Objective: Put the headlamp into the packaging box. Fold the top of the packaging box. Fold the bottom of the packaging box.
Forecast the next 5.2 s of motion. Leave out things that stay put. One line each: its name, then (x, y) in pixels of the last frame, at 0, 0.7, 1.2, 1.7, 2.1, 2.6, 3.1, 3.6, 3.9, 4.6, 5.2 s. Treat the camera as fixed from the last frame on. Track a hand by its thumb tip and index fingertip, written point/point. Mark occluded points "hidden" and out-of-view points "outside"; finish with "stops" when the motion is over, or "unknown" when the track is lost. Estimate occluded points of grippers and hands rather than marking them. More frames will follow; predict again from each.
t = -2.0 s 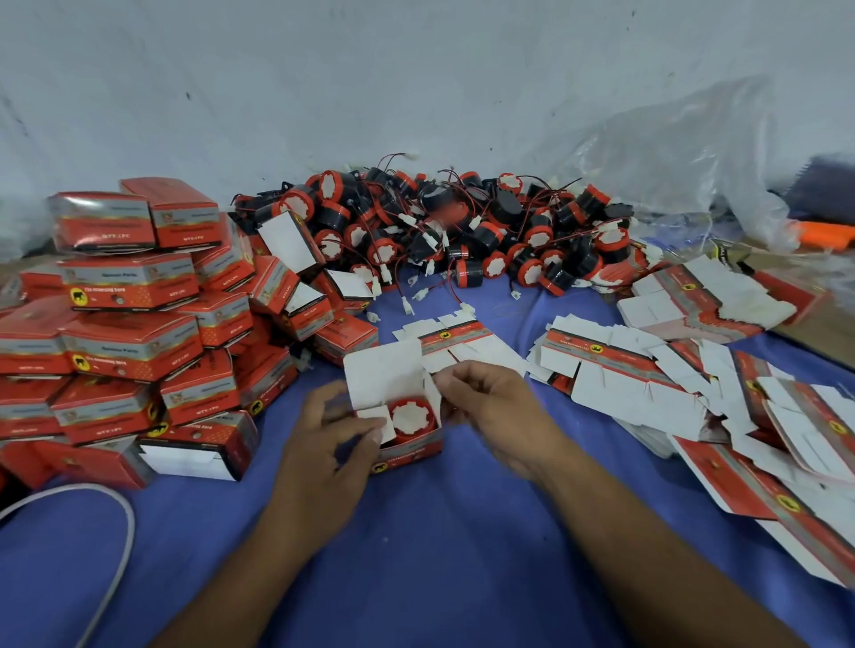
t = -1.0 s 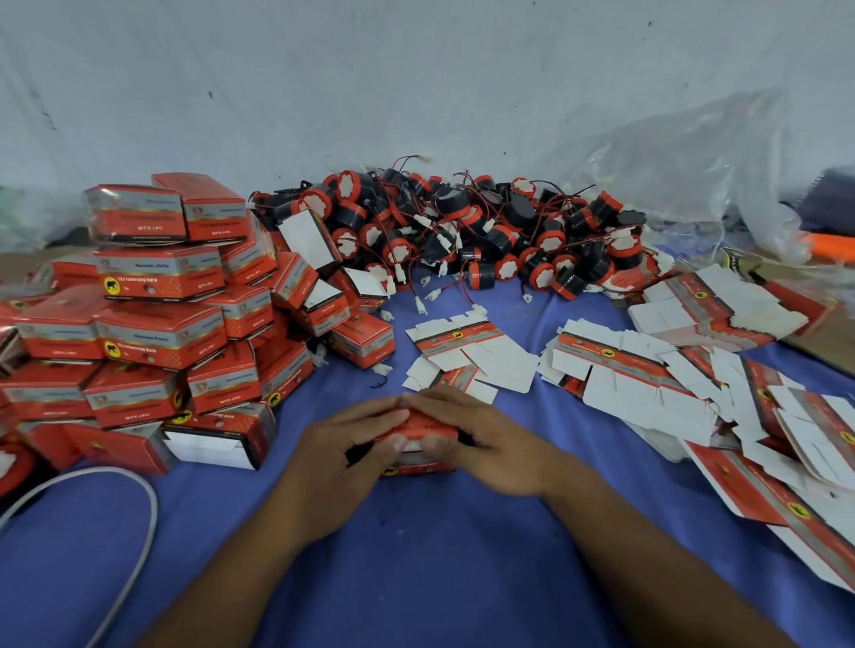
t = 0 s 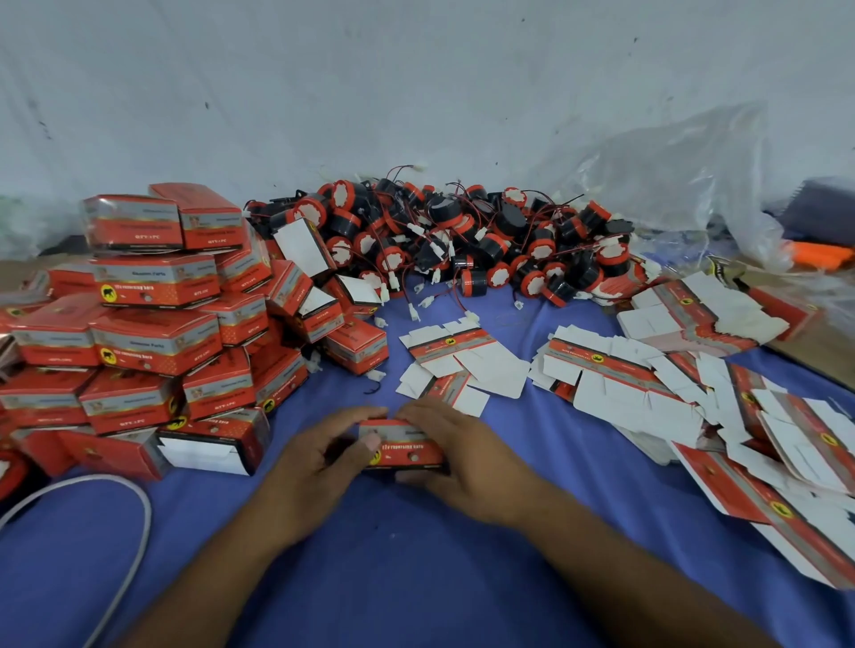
red packaging box: (401, 444) (377, 349) outside (42, 288) stops
red packaging box: (619, 381) (619, 381) (619, 381) (619, 381) (620, 368) (364, 402) (397, 417) (410, 408) (411, 429) (396, 411) (404, 441)
left hand: (377, 446)/(385, 407) (327, 390)/(345, 390) unknown
right hand: (397, 468)/(393, 414) (365, 378)/(383, 329) (13, 298)/outside (368, 319)/(377, 286) (565, 432)/(587, 447) (355, 451)/(367, 387) (386, 452)/(397, 371) (402, 389)/(411, 350) (420, 378)/(413, 390) (424, 379)/(402, 374) (413, 400)/(390, 387)

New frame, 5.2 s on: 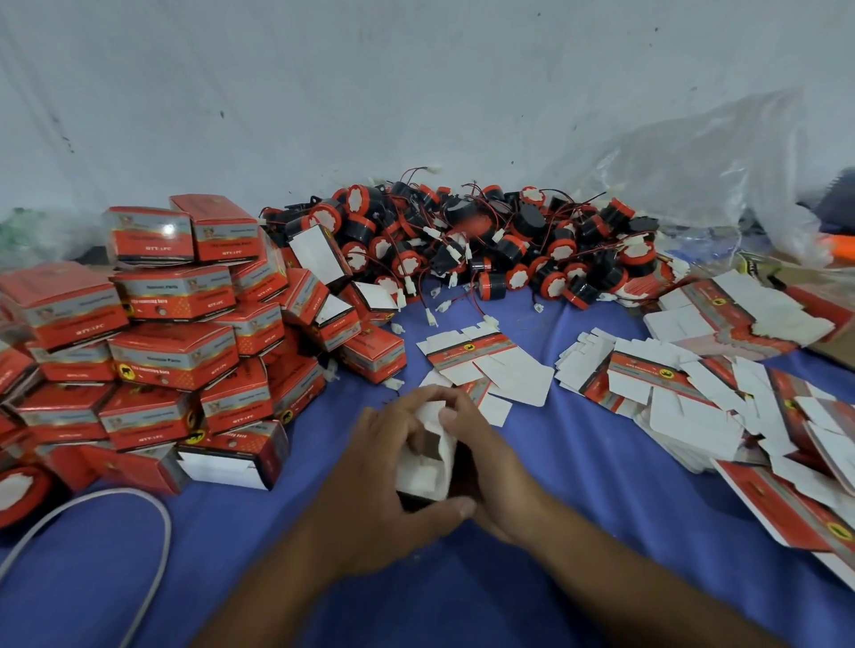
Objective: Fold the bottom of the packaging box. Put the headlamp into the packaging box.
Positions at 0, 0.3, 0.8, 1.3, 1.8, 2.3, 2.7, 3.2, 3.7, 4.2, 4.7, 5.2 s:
red packaging box: (426, 457) (422, 464) (428, 451) (440, 454) (428, 463) (418, 426) (438, 394) (415, 388) (396, 401) (399, 382) (409, 404) (431, 443)
red and black headlamp: (492, 286) (492, 286) (492, 286) (492, 286) (492, 286) (492, 286) (492, 286) (492, 286) (492, 286) (473, 275) (498, 311) (458, 416)
left hand: (467, 502)/(442, 444) (465, 501)/(450, 434) (453, 468)/(416, 397) (452, 474)/(418, 407) (452, 474)/(416, 401) (406, 468)/(407, 393) (417, 422)/(398, 394) (415, 425)/(376, 381) (390, 409)/(353, 435) (392, 439)/(355, 436) (404, 442)/(365, 433) (427, 465)/(407, 430)
right hand: (434, 414)/(410, 400) (431, 406)/(412, 390) (419, 423)/(402, 414) (420, 435)/(406, 417) (420, 415)/(423, 359) (436, 444)/(403, 387) (427, 428)/(450, 400) (428, 428)/(450, 369) (422, 432)/(422, 413) (474, 291)/(479, 268) (486, 305)/(486, 288) (461, 446)/(445, 405)

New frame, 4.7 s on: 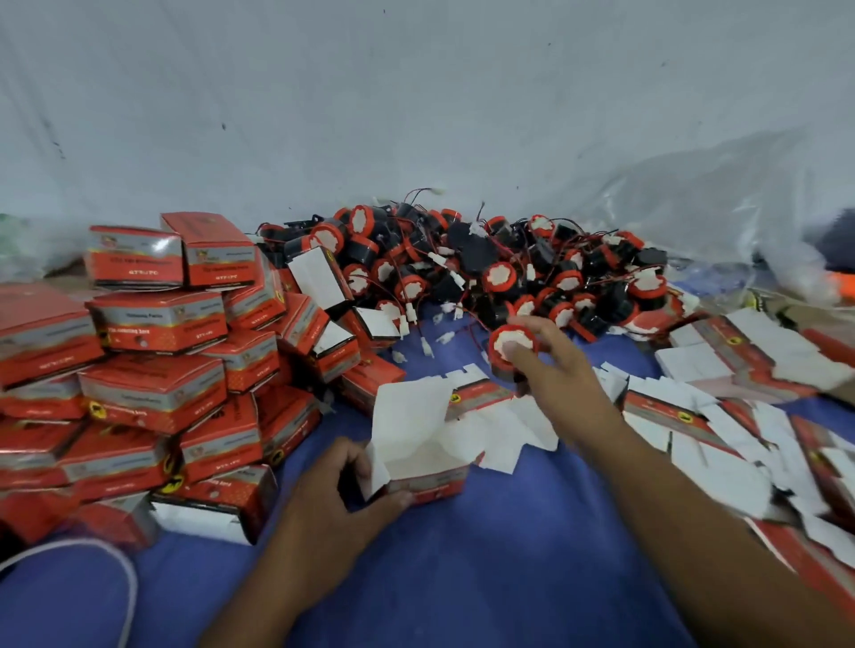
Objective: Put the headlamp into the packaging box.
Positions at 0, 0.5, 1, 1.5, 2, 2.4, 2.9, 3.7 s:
red packaging box: (422, 464) (443, 504) (446, 496) (433, 498) (447, 483) (468, 500) (461, 508) (465, 507)
red and black headlamp: (513, 349) (475, 474) (474, 492) (474, 492) (475, 491) (475, 491) hidden hidden
left hand: (409, 494)/(365, 484) (436, 526)/(413, 481) (435, 484)/(453, 484) (424, 480)/(398, 449) (430, 504)/(436, 471) (446, 490)/(441, 476) (445, 493)/(418, 452) (436, 504)/(437, 454)
right hand: (500, 342)/(501, 324) (473, 502)/(455, 453) (445, 481)/(456, 482) (437, 475)/(422, 468) (427, 527)/(429, 534) (521, 432)/(516, 436) (453, 466)/(450, 450) (465, 487)/(452, 449)

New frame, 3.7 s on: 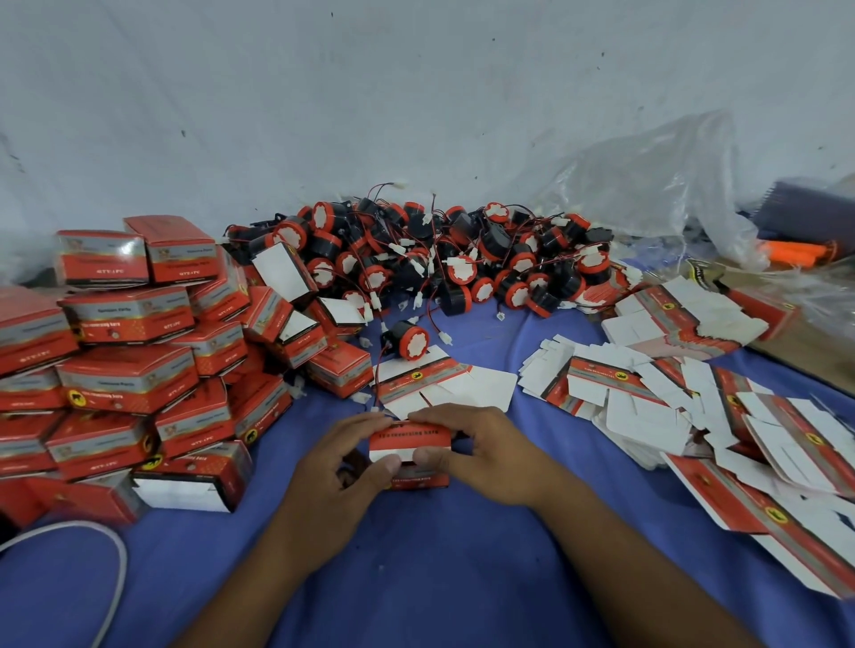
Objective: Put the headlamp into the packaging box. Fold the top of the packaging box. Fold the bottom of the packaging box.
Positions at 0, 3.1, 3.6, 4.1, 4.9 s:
red packaging box: (410, 454) (27, 271) stops
red packaging box: (625, 391) (372, 427) (378, 444) (379, 459) (386, 475)
left hand: (390, 458)/(391, 417) (365, 439)/(357, 410) (362, 442)/(394, 419) (348, 455)/(373, 472) (369, 488)/(398, 433)
right hand: (415, 442)/(407, 413) (359, 448)/(389, 371) (382, 431)/(407, 345) (384, 424)/(401, 398) (404, 405)/(404, 421)

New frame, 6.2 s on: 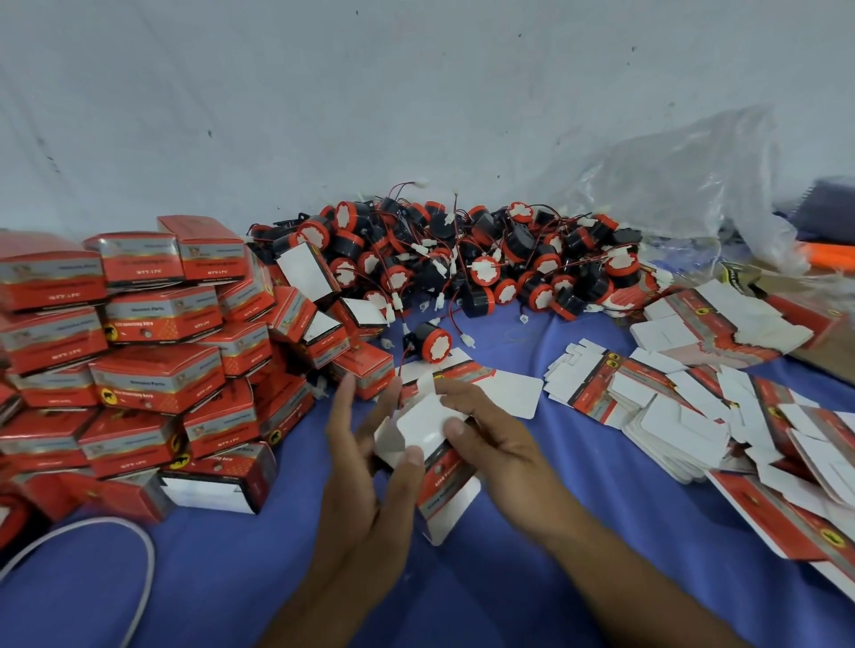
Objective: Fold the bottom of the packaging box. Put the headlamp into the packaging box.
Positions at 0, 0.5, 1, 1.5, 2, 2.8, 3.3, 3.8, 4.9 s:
red packaging box: (427, 454) (455, 468) (456, 478) (428, 463) (432, 463) (433, 447) (420, 448) (426, 447) (407, 448)
red and black headlamp: (430, 343) (430, 343) (430, 343) (430, 343) (430, 343) (430, 343) (430, 343) (461, 287) (428, 442)
left hand: (417, 448)/(368, 371) (472, 506)/(441, 403) (494, 514)/(455, 414) (460, 485)/(413, 415) (465, 479)/(417, 416) (446, 494)/(434, 411) (411, 479)/(400, 446) (414, 481)/(387, 438) (408, 457)/(414, 472)
right hand: (442, 416)/(428, 412) (456, 435)/(435, 425) (454, 432)/(458, 423) (427, 434)/(411, 390) (422, 451)/(425, 378) (449, 479)/(437, 449) (454, 393)/(471, 418) (431, 306)/(455, 295) (418, 431)/(423, 437)

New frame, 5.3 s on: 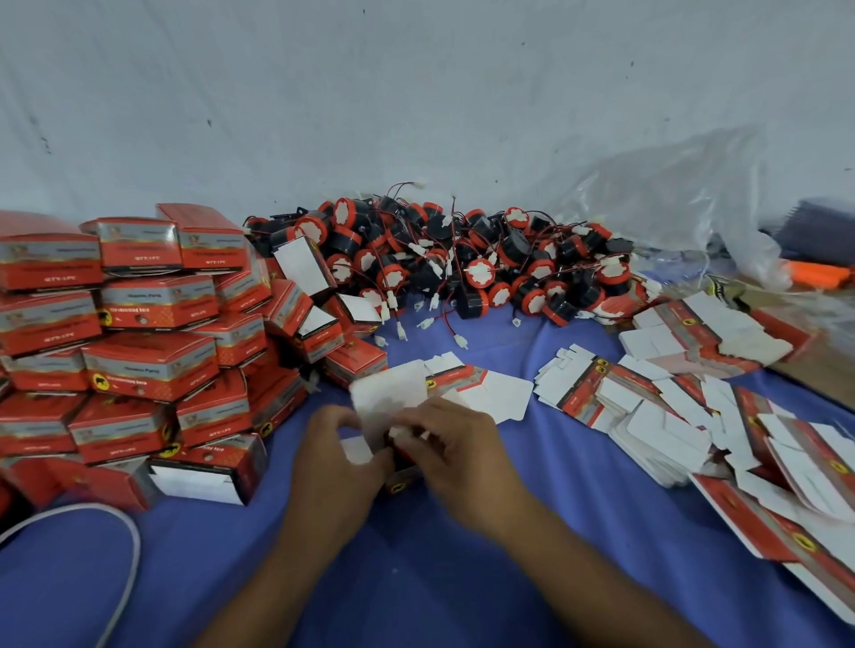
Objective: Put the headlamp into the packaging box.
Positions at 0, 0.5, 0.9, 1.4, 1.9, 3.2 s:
red packaging box: (390, 434) (405, 426) (413, 430) (417, 448) (420, 465) (418, 468)
left hand: (394, 450)/(370, 424) (389, 456)/(364, 393) (402, 459)/(411, 446) (394, 450)/(388, 389) (403, 468)/(407, 427) (400, 480)/(399, 434)
right hand: (404, 432)/(394, 438) (389, 482)/(381, 471) (443, 444)/(417, 439) (433, 436)/(421, 396) (425, 465)/(414, 426) (428, 476)/(417, 431)

